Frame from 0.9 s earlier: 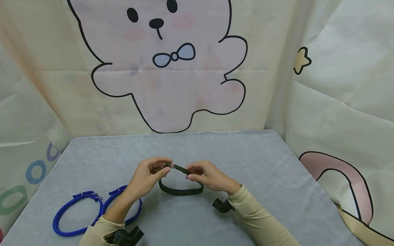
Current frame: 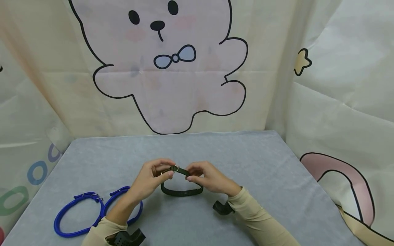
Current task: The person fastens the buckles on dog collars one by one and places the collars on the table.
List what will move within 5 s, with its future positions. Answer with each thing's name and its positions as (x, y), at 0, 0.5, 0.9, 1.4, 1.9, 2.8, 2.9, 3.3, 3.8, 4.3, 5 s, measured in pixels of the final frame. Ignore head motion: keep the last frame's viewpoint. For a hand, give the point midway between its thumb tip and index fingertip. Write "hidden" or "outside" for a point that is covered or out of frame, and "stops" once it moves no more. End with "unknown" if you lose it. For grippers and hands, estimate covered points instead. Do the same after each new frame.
dark green dog collar: (181, 182) (178, 183) (174, 188) (175, 190) (176, 191) (177, 186) (178, 185) (175, 183) stops
left hand: (177, 169) (181, 172) (183, 177) (185, 182) (186, 187) (185, 183) (183, 179) (180, 175) (179, 172) stops
right hand: (187, 179) (182, 179) (181, 177) (181, 172) (179, 178) (191, 164) (194, 161) (194, 164) (190, 163) (186, 173) (185, 173)

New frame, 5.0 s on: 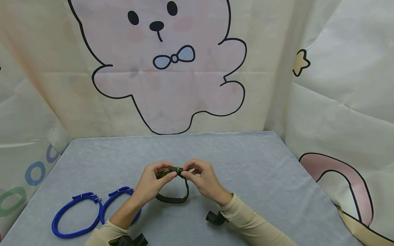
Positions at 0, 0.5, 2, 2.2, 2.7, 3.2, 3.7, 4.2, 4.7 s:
left hand: (179, 172) (185, 179) (185, 175) (186, 174) (186, 175) (184, 175) (179, 171) stops
right hand: (184, 173) (181, 172) (199, 153) (200, 153) (194, 155) (182, 169) stops

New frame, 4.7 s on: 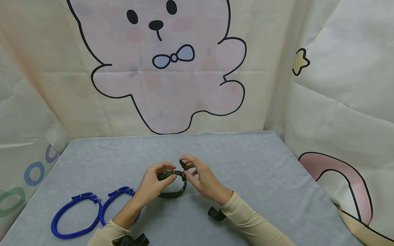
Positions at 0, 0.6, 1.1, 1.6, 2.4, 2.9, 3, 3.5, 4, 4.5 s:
dark green dog collar: (172, 182) (172, 183) (172, 183) (172, 184) (174, 185) (172, 184) (172, 185) (170, 181) (172, 177) (176, 172)
left hand: (179, 173) (178, 173) (178, 172) (177, 174) (181, 175) (179, 173) (178, 172) (170, 164) (169, 162) (167, 164)
right hand: (184, 167) (183, 168) (184, 172) (181, 173) (182, 176) (181, 174) (182, 174) (182, 171) (185, 164) (190, 159)

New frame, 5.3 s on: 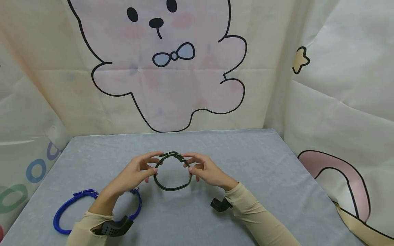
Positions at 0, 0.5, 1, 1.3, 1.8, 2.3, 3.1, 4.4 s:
dark green dog collar: (172, 171) (172, 176) (168, 185) (165, 190) (162, 197) (163, 200) stops
left hand: (162, 162) (160, 167) (156, 179) (153, 184) (151, 191) (154, 195) (154, 198) (154, 185)
right hand: (187, 162) (186, 168) (182, 181) (179, 186) (176, 193) (176, 195) (174, 197) (179, 185)

